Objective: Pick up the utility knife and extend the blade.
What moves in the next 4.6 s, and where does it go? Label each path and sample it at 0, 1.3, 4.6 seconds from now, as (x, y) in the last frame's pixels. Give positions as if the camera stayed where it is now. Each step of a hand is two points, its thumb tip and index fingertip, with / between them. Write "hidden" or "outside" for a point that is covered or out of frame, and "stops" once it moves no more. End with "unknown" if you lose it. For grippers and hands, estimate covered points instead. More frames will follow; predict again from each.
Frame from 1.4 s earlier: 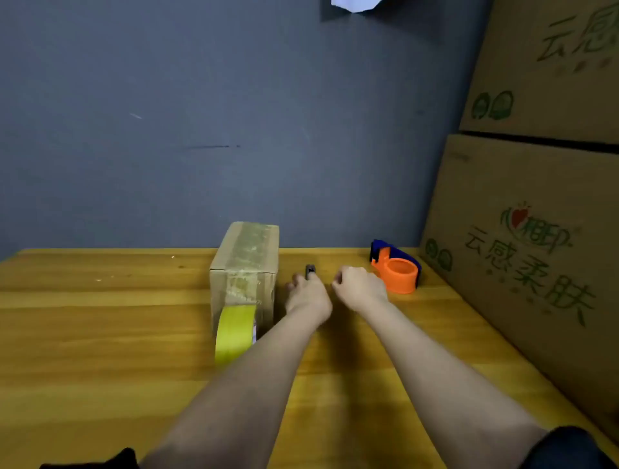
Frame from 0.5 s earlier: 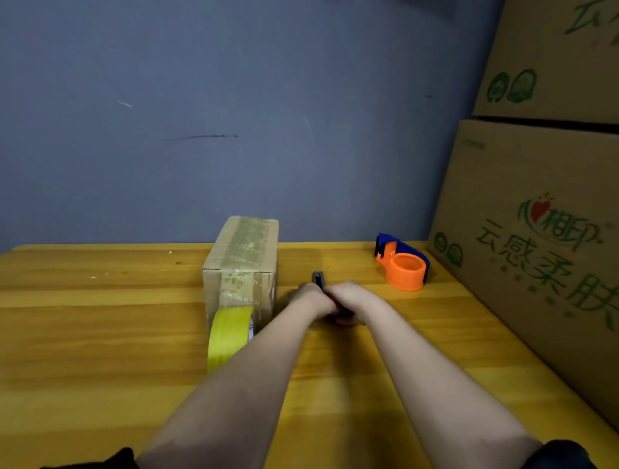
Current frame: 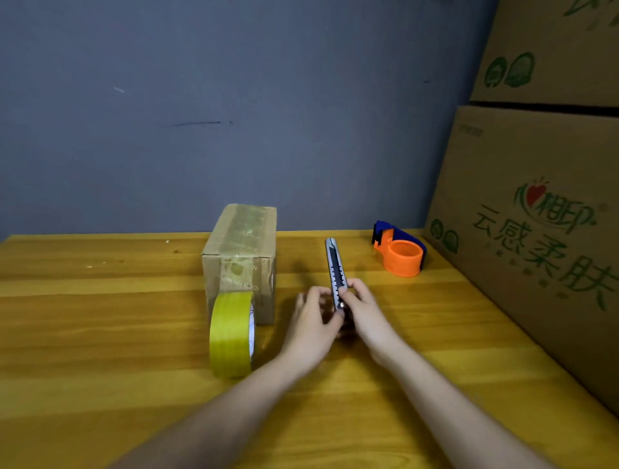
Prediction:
left hand: (343, 307)/(339, 293) (338, 316)/(323, 266) (349, 333)/(347, 293)
right hand: (337, 288)/(333, 290) (336, 291)/(323, 300) (340, 291)/(334, 299)

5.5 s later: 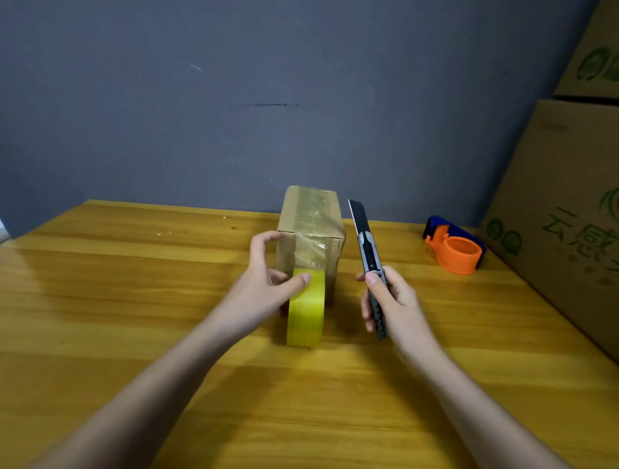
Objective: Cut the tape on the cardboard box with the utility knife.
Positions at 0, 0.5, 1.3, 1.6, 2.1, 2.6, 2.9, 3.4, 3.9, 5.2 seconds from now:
black and silver utility knife: (371, 266) (362, 276) (348, 271) (343, 269) (344, 270) (338, 273) (341, 277) (341, 276) (343, 275) (405, 283)
yellowish roll of packing tape: (307, 308) (308, 309) (308, 310) (308, 311) (307, 310) (307, 310) (307, 310) (308, 310) (306, 310) (324, 330)
left hand: (311, 273)/(286, 231) (315, 281)/(306, 222) (314, 284)/(299, 223) (314, 283)/(300, 224) (313, 285)/(299, 225) (312, 283)/(296, 225) (313, 283)/(297, 224) (312, 283)/(297, 224) (311, 283)/(294, 225) (338, 281)/(324, 260)
right hand: (366, 273)/(354, 281) (356, 283)/(349, 293) (367, 284)/(367, 271) (374, 287)/(364, 269) (392, 293)/(368, 266) (390, 292)/(361, 269) (402, 289)/(366, 266) (400, 286)/(363, 264) (401, 286)/(366, 265) (404, 294)/(407, 285)

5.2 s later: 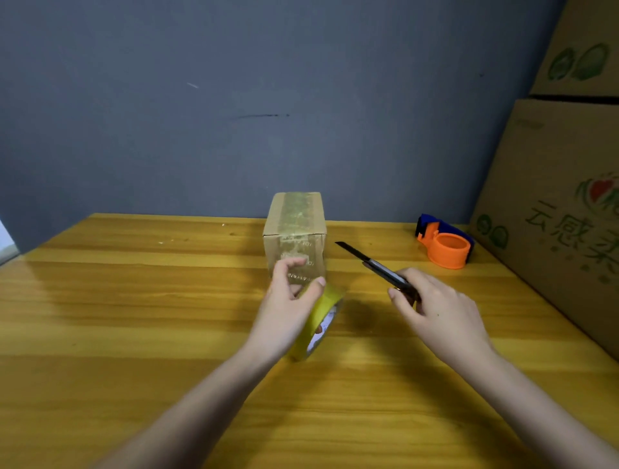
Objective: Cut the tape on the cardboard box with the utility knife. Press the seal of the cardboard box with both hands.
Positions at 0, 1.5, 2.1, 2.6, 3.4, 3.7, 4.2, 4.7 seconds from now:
black and silver utility knife: (387, 275) (447, 305) (450, 323) stops
yellowish roll of packing tape: (316, 323) (394, 293) stops
left hand: (327, 276)/(313, 257) (426, 322)/(424, 297) (391, 269)/(382, 269) (271, 221)/(284, 209) (297, 236)/(296, 229) (297, 238)/(295, 228) (296, 251)/(294, 225) (293, 268)/(295, 224)
right hand: (389, 286)/(393, 278) (449, 306)/(456, 302) (398, 255)/(396, 253) (303, 221)/(293, 210) (303, 231)/(298, 225) (300, 236)/(299, 225) (300, 249)/(299, 221) (300, 269)/(299, 221)

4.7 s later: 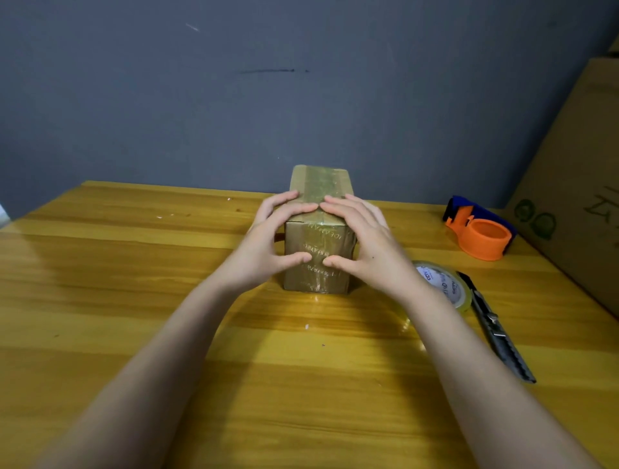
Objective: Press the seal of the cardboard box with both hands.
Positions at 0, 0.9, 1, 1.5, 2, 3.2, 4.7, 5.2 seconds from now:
left hand: (311, 256)/(316, 205) (311, 247)/(314, 205) (310, 251)/(315, 205) (328, 223)/(318, 208) (324, 237)/(314, 204) (310, 235)/(312, 204) (309, 247)/(313, 206) (319, 227)/(314, 205)
right hand: (320, 258)/(321, 201) (314, 242)/(322, 202) (315, 245)/(324, 201) (331, 219)/(321, 202) (329, 232)/(323, 202) (315, 235)/(323, 204) (314, 243)/(323, 203) (333, 221)/(322, 204)

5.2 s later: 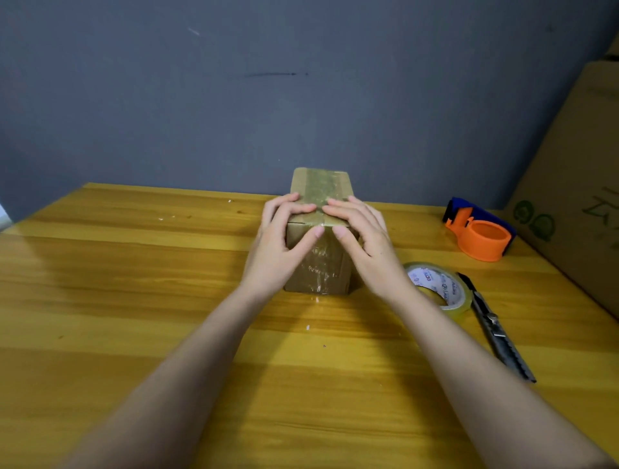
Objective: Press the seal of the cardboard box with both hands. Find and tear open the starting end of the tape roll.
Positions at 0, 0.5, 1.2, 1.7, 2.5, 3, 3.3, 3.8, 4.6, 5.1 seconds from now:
yellowish roll of packing tape: (436, 292) (436, 292) (436, 292) (436, 292) (431, 291) (430, 295) (419, 291) (410, 287) (400, 286) (401, 287)
left hand: (321, 228)/(315, 207) (327, 245)/(315, 206) (297, 234)/(296, 184) (392, 257)/(392, 250) (455, 319)/(441, 295) (443, 312)/(437, 296) (423, 307)/(409, 295) (416, 303)/(399, 292) (404, 308)/(401, 284) (396, 306)/(403, 285)
right hand: (334, 223)/(324, 206) (328, 242)/(325, 205) (324, 252)/(334, 187) (405, 228)/(396, 226) (456, 266)/(447, 263) (448, 269)/(429, 245) (419, 284)/(415, 243) (407, 289)/(405, 270) (403, 293)/(401, 281) (404, 293)/(400, 275)

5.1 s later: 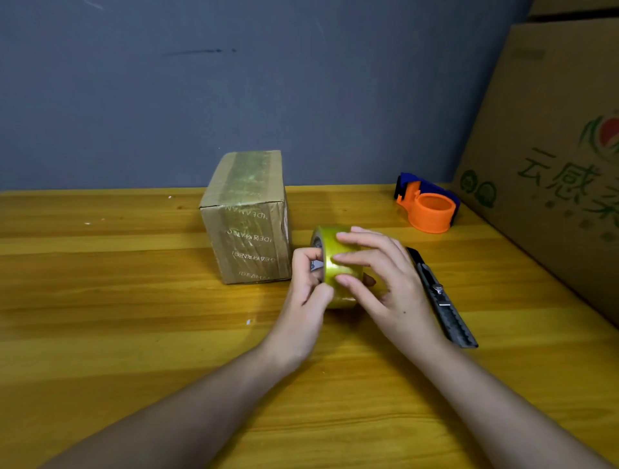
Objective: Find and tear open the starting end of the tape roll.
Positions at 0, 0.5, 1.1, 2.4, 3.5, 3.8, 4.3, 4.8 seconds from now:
left hand: (333, 288)/(337, 264) (331, 277)/(327, 263) (322, 279)/(331, 263) (325, 281)/(332, 262) (344, 283)/(337, 257) (343, 283)/(333, 257) (340, 283)/(334, 259) (338, 283)/(334, 261)
right hand: (339, 272)/(335, 255) (329, 285)/(338, 268) (324, 296)/(344, 229) (325, 295)/(344, 230) (335, 279)/(337, 240) (336, 279)/(331, 255) (335, 281)/(339, 248) (335, 282)/(336, 274)

